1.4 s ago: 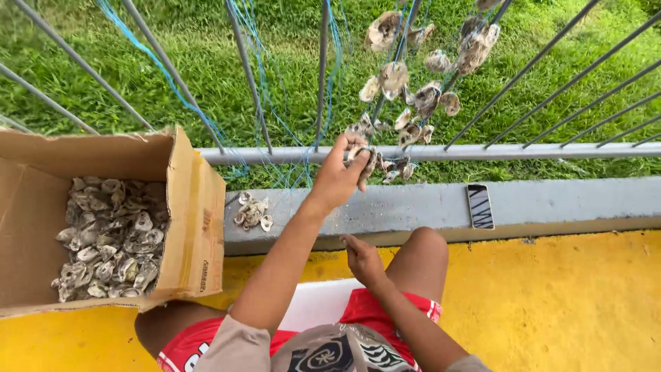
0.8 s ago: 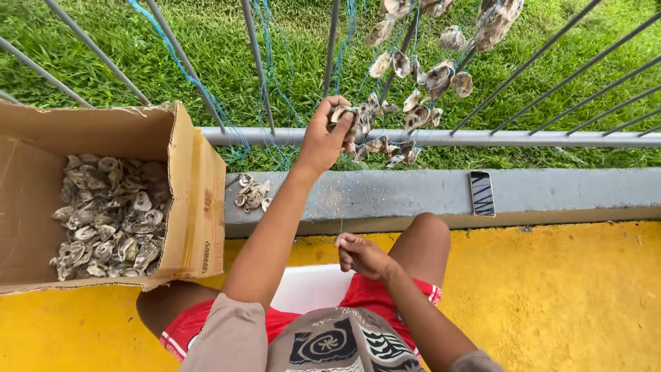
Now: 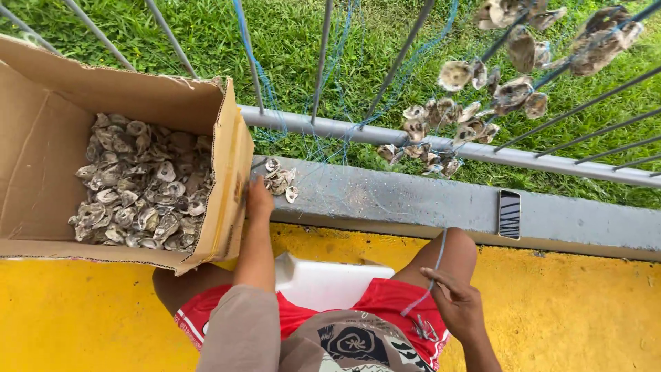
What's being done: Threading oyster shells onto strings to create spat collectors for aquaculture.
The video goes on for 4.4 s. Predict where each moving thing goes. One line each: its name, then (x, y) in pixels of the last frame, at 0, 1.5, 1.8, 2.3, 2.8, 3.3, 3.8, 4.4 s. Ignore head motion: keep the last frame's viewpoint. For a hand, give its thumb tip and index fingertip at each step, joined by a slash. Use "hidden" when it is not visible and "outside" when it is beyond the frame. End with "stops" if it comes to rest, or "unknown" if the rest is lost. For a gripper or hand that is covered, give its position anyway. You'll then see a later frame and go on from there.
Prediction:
blue threading string: (439, 258) (436, 255) (433, 256) (435, 249) (439, 245) (438, 238) (433, 232) (440, 236)
large cream oyster shell: hidden (287, 174) (285, 166) (21, 116) hidden hidden hidden hidden
small cupped oyster shell: hidden hidden hidden hidden hidden (322, 205) (331, 208) (347, 218)
left hand: (263, 190)/(260, 177) (287, 179)/(273, 166) (289, 170)/(280, 166) (29, 132)/outside (286, 172)/(288, 183) (310, 196)/(334, 196) (325, 205)/(341, 195) (360, 229)/(346, 196)
right hand: (430, 285)/(427, 271) (432, 283)/(429, 276) (430, 279)/(428, 273) (430, 272)/(428, 263) (439, 279)/(437, 264) (433, 274)/(426, 266) (406, 263)/(402, 261) (408, 265)/(405, 259)

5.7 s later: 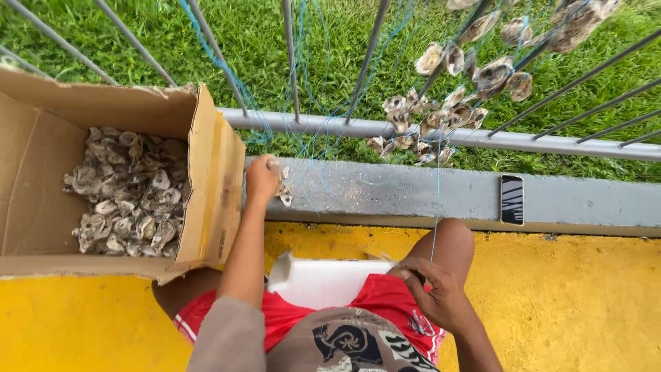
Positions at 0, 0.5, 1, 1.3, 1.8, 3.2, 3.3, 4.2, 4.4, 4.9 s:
blue threading string: (434, 238) (448, 240) (420, 201) (424, 208) (425, 214) (395, 231) (402, 234) (386, 222) (379, 225) (382, 199)
small beige oyster shell: hidden hidden (324, 230) (360, 237) (369, 241) (361, 198) (361, 195) (364, 199) (368, 201) (363, 223)
left hand: (274, 162)/(274, 159) (262, 175)/(258, 172) (315, 214)/(326, 208) (332, 220)/(347, 210) (349, 226)/(353, 216) (358, 184)/(355, 182) (359, 180)/(356, 178) (356, 184)/(355, 183) (359, 189)/(358, 187) (355, 205)/(352, 199)
right hand: (403, 275)/(401, 267) (419, 285)/(419, 279) (376, 231)/(374, 225) (376, 234)/(374, 230) (380, 241)/(366, 228) (438, 284)/(439, 281) (451, 289)/(451, 286) (413, 259)/(413, 255) (403, 269)/(402, 268) (398, 217)/(398, 210)

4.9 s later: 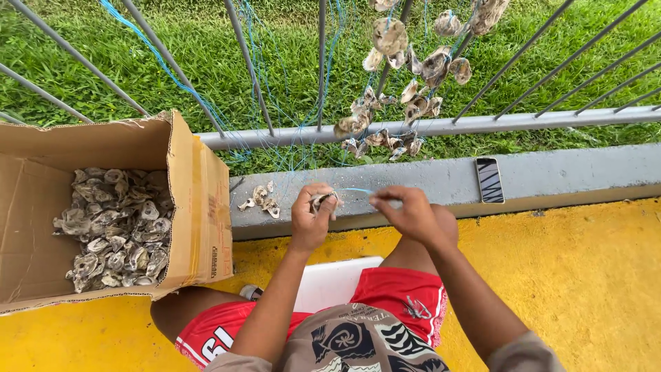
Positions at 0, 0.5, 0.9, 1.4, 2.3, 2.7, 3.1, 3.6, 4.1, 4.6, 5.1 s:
blue threading string: (356, 190) (372, 194) (348, 186) (353, 184) (414, 200) (410, 200) (382, 207) (370, 193) (364, 192) (377, 189) (346, 199)
small beige oyster shell: (323, 203) (347, 219) (341, 212) (353, 188) (354, 155) stops
round gray oyster shell: hidden hidden hidden hidden hidden (266, 200) (277, 204) (308, 220) (337, 226) (341, 231) (337, 236)
left hand: (331, 199)/(328, 194) (344, 211)/(341, 205) (337, 208)/(335, 202) (343, 191)/(346, 188) (271, 216)/(269, 203) (269, 208)/(264, 202) (271, 207)/(275, 204) (304, 218)/(304, 203) (332, 219)/(336, 214) (344, 227)/(341, 225) (346, 235)/(342, 230)
right hand: (373, 205)/(374, 198) (364, 193)/(357, 186) (372, 200)/(362, 191) (351, 235)/(342, 222) (435, 246)/(427, 235) (436, 241)/(429, 233) (398, 236)/(386, 224) (357, 216)/(356, 213) (358, 210)/(357, 210) (356, 221)/(352, 213) (348, 234)/(347, 229)

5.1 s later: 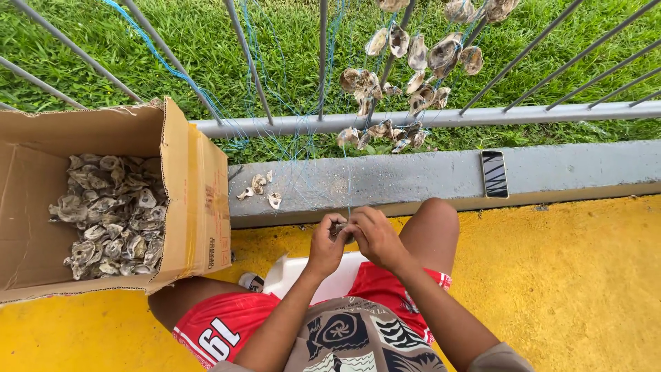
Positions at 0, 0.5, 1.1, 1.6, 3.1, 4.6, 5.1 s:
blue threading string: (349, 191) (351, 213) (350, 209) (346, 209) (358, 212) (343, 215) (349, 197)
round gray oyster shell: (340, 229) (336, 214) (335, 221) (338, 231) (342, 230) (333, 225) (332, 214)
left hand: (349, 228)/(345, 223) (339, 211)/(335, 209) (339, 218)/(334, 213) (341, 226)/(339, 222) (347, 231)/(345, 225) (338, 223)/(335, 216) (340, 206)/(338, 207)
right hand: (351, 228)/(350, 223) (366, 210)/(364, 210) (353, 211)/(353, 207) (345, 218)/(343, 216) (357, 238)/(351, 230) (347, 223)/(346, 222) (356, 209)/(357, 206)

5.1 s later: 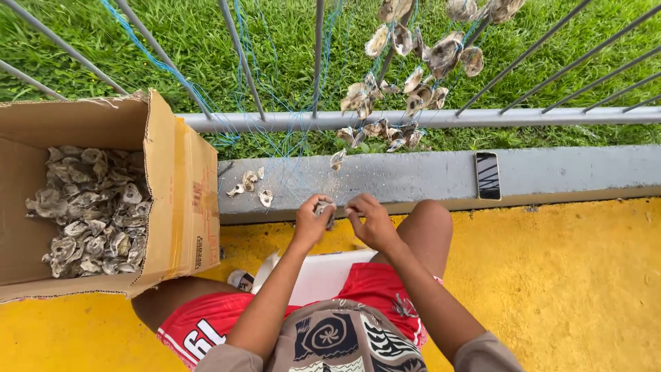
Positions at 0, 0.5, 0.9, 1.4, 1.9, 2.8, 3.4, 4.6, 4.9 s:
blue threading string: (344, 196) (343, 184) (347, 174) (359, 177) (359, 181) (362, 182) (360, 176) (350, 208) (350, 204)
round gray oyster shell: (325, 213) (327, 205) (322, 208) (328, 210) (330, 219) (323, 210) (325, 211) (338, 216) (341, 214)
right hand: (351, 209)/(352, 206) (334, 201)/(339, 196) (335, 206)/(333, 197) (337, 204)/(339, 198) (342, 215)/(340, 209) (342, 208)/(338, 202) (344, 203)/(343, 201) (352, 206)/(356, 213) (346, 213)/(353, 219)

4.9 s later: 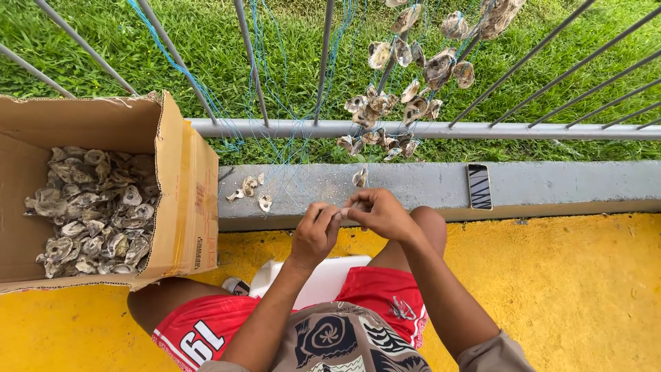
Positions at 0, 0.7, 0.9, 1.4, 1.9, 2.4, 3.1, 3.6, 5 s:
blue threading string: (348, 207) (356, 206) (356, 207) (338, 223) (332, 219) (332, 220) hidden hidden hidden
round gray oyster shell: (339, 216) (339, 216) (338, 217) (331, 238) (326, 230) (326, 232) hidden hidden hidden
handful of small white oyster shells: (255, 191) (255, 191) (255, 191) (255, 191) (255, 191) (255, 191) (255, 191) (263, 189) (274, 221)
left hand: (338, 216)/(337, 209) (342, 219)/(340, 211) (341, 218)/(339, 211) (327, 237)/(327, 231) (324, 235)/(324, 230) (329, 236)/(328, 232) (272, 212)/(261, 202) (276, 202)/(277, 203) (275, 225)/(281, 224)
right hand: (344, 215)/(350, 222) (347, 210)/(348, 216) (347, 210)/(347, 215) (339, 225)/(339, 214) (332, 229)/(333, 227) (333, 230)/(333, 220) (419, 218)/(422, 211) (426, 234)/(424, 231) (382, 254)/(377, 254)

